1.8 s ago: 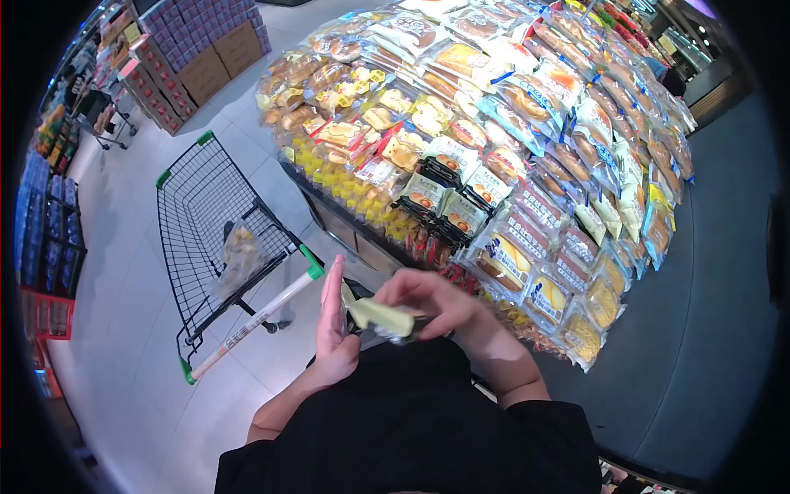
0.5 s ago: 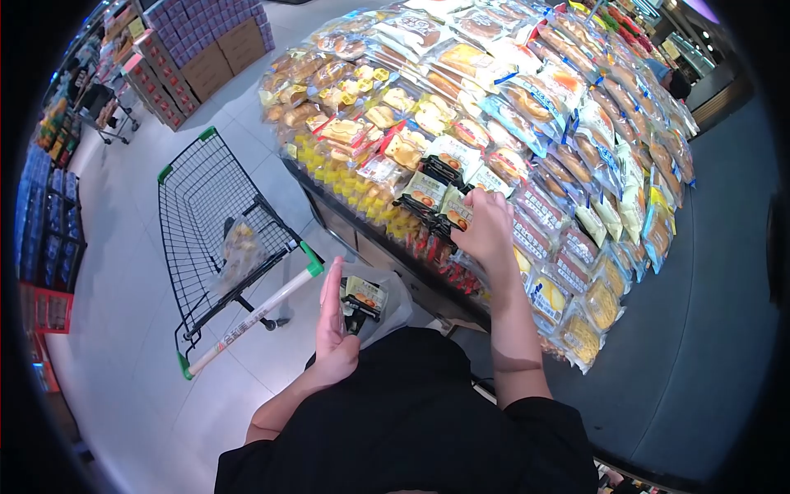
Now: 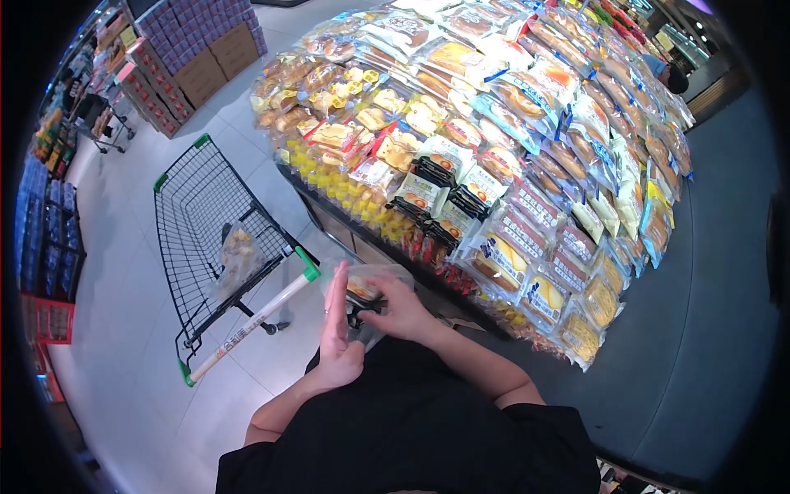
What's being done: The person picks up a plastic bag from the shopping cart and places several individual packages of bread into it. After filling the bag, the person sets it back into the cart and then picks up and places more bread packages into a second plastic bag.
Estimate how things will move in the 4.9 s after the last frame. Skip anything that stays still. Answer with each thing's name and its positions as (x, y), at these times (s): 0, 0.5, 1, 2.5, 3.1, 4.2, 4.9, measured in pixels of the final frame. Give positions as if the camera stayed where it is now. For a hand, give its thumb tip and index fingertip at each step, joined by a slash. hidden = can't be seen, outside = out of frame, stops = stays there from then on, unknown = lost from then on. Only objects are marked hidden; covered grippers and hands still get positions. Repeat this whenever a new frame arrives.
clear plastic bag of green packets: (369, 296) (375, 309) hidden (362, 307) (355, 303) (356, 312) (351, 301)
green and black snack packet: (479, 189) (475, 189) (471, 193) (348, 302) hidden hidden hidden
green and black snack packet: (416, 196) (416, 196) (416, 196) (392, 215) (358, 310) (353, 323) hidden
green and black snack packet: (441, 161) (441, 161) (441, 161) (441, 161) (441, 161) (392, 306) hidden
right hand: (362, 312)/(366, 278) (476, 205)/(490, 182) (475, 209)/(488, 183) (407, 254)/(412, 226) (373, 329)/(359, 314) (422, 315)/(396, 287) (355, 326)/(345, 299)

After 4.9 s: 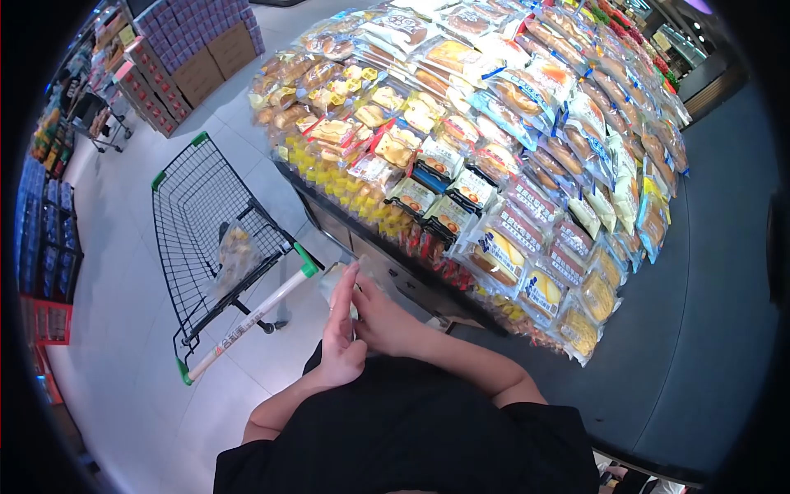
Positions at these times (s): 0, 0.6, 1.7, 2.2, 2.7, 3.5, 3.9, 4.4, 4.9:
clear plastic bag of green packets: (351, 294) (370, 316) (365, 302) (363, 313) (365, 318) (355, 313) (358, 309) (362, 308) (367, 307)
green and black snack packet: (437, 162) (433, 165) (367, 296) (355, 310) (354, 318) (342, 314) (342, 308) (349, 304) (355, 301)
left hand: (359, 349)/(354, 271) (359, 359)/(348, 282) (366, 354)/(360, 278) (354, 357)/(343, 280) (355, 363)/(344, 290) (347, 358)/(337, 288) (352, 353)/(340, 282) unknown
right hand: (354, 320)/(345, 293) (438, 175)/(442, 153) (373, 297)/(364, 278) (385, 283)/(391, 276) (406, 165)/(407, 149) (405, 149)/(415, 136) (469, 198)/(464, 178) (472, 198)/(471, 169) (416, 248)/(419, 233)

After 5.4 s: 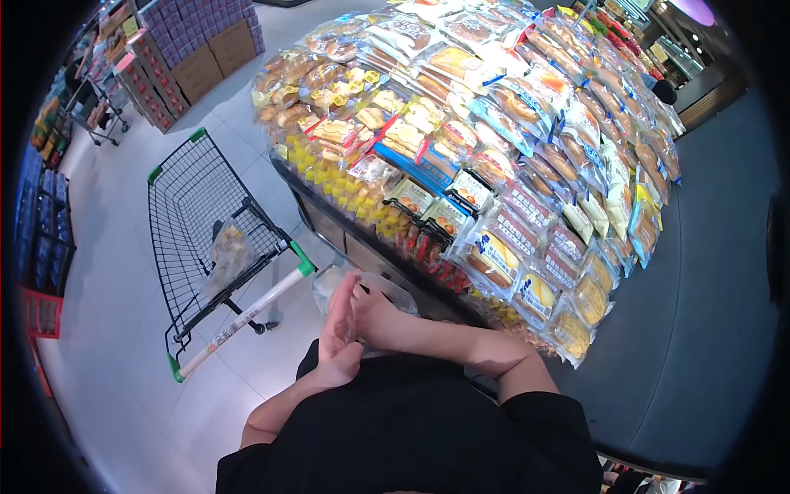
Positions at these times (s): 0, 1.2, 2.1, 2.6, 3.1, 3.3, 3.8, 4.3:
clear plastic bag of green packets: (368, 301) hidden (363, 308) (361, 304) (364, 301) (366, 299) (367, 297) (352, 293)
green and black snack packet: (469, 191) (435, 173) stops
green and black snack packet: (444, 219) (444, 219) (444, 219) (436, 218) (437, 213) (436, 210) (426, 205) (366, 303)
right hand: (359, 325)/(346, 308) (441, 185)/(448, 173) (436, 187)/(441, 172) (438, 234)/(449, 209) (447, 230)/(458, 214) (447, 232)/(458, 215) (435, 234)/(440, 190) (370, 319)/(353, 287)

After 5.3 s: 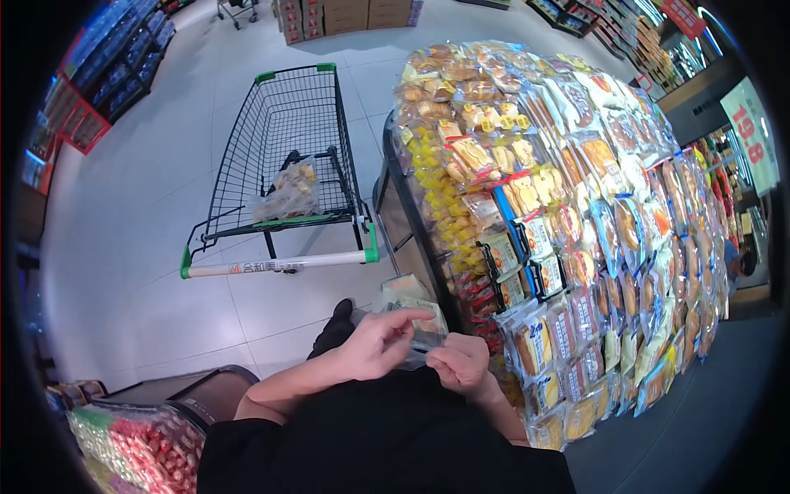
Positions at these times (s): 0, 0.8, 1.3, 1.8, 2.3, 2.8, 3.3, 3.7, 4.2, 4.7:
shopping cart with green corners: (286, 175) (283, 153) (286, 150) (289, 143) (287, 145) (288, 146) (290, 147) (294, 158) stops
clear plastic bag of green packets: (413, 319) (251, 192) (321, 160) (330, 181) stops
clear plastic bag of bread packs: hidden hidden (268, 194) (268, 194) (275, 199) (271, 178) (284, 167) (319, 172) (357, 235) (368, 244)
left hand: (407, 348)/(429, 316) (211, 146)/(223, 145) (315, 153)/(320, 150) (329, 199)/(341, 186) (259, 209)/(261, 205) (255, 167)/(259, 171) (274, 148)/(281, 139) (305, 171)/(311, 152) (336, 216)/(322, 199) (336, 239)/(317, 225)
right hand: (424, 359)/(432, 357) (323, 251)/(331, 242) (324, 246)/(339, 261) (326, 247)/(339, 258) (328, 244)/(340, 256) (330, 241)/(343, 254) (333, 233)/(342, 242) (314, 206)/(316, 189) (361, 254)/(356, 221) (372, 275)/(372, 251)

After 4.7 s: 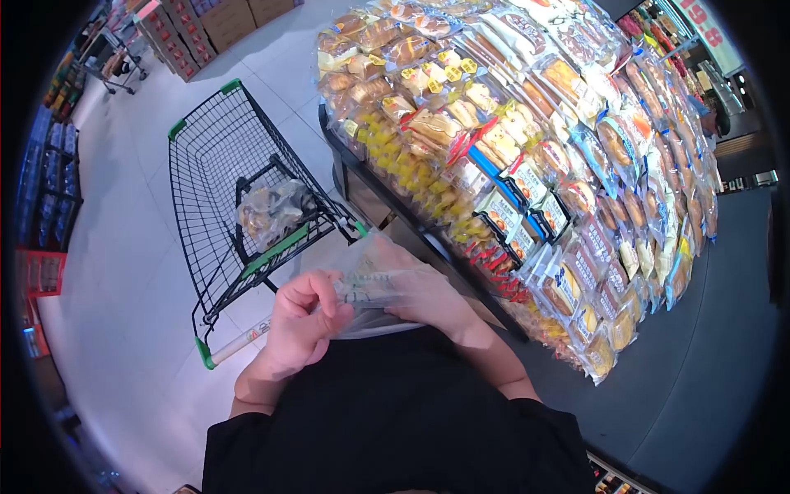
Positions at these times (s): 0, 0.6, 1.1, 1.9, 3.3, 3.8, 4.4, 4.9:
clear plastic bag of bread packs: (380, 291) (379, 282) (380, 274) (384, 305) (384, 303) (390, 293) (375, 290) (378, 291)
clear and white bread pack: hidden hidden (409, 275) (403, 273) (412, 277) (483, 202) (473, 175) (474, 180)
left hand: (353, 318)/(328, 318) (350, 287)/(331, 292) (347, 277)/(348, 270) (377, 295)/(392, 275) (374, 273)/(375, 287) (375, 296)/(370, 283) (339, 303)/(366, 290) (350, 307)/(365, 261)
right hand: (392, 305)/(380, 283) (386, 275)/(365, 262) (439, 284)/(441, 279) (435, 284)/(429, 246) (406, 300)/(410, 249) (462, 218)/(478, 184) (466, 188)/(476, 160) (467, 207)/(491, 163)

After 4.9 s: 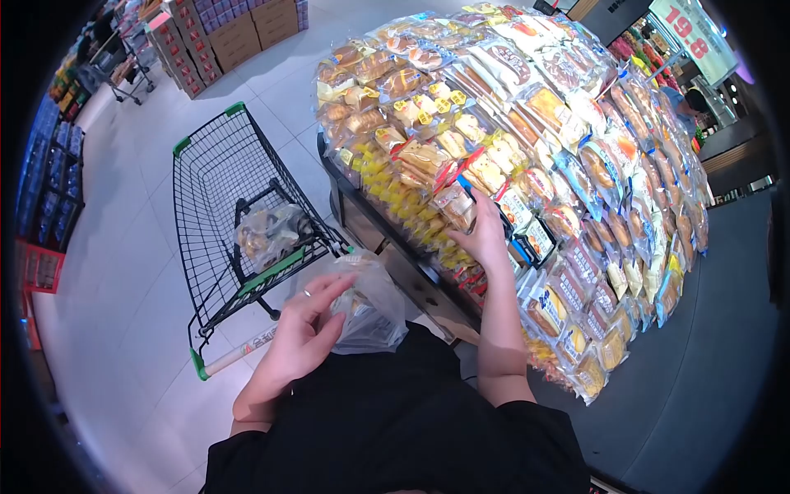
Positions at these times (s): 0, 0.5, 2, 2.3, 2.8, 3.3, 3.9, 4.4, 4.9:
clear plastic bag of bread packs: (363, 306) (370, 309) (362, 308) (365, 300) (368, 301) (365, 306) (376, 324) (364, 321) (369, 298)
clear and white bread pack: hidden hidden hidden hidden hidden (395, 332) (366, 279) (356, 262) (500, 159)
left hand: (337, 321)/(352, 279) (346, 328)/(364, 288) (340, 324)/(352, 276) (349, 326)/(362, 271) (352, 339)/(369, 279) (344, 321)/(346, 265) (373, 329)/(380, 303) (370, 310)/(370, 271) (359, 325)/(361, 274)
right hand: (453, 233)/(476, 191) (485, 231)/(481, 195) (484, 216)/(483, 199) (370, 333)/(350, 319) (366, 294)/(362, 292) (409, 339)/(385, 314) (383, 285)/(399, 232) (345, 299)/(371, 235) (492, 175)/(510, 145)

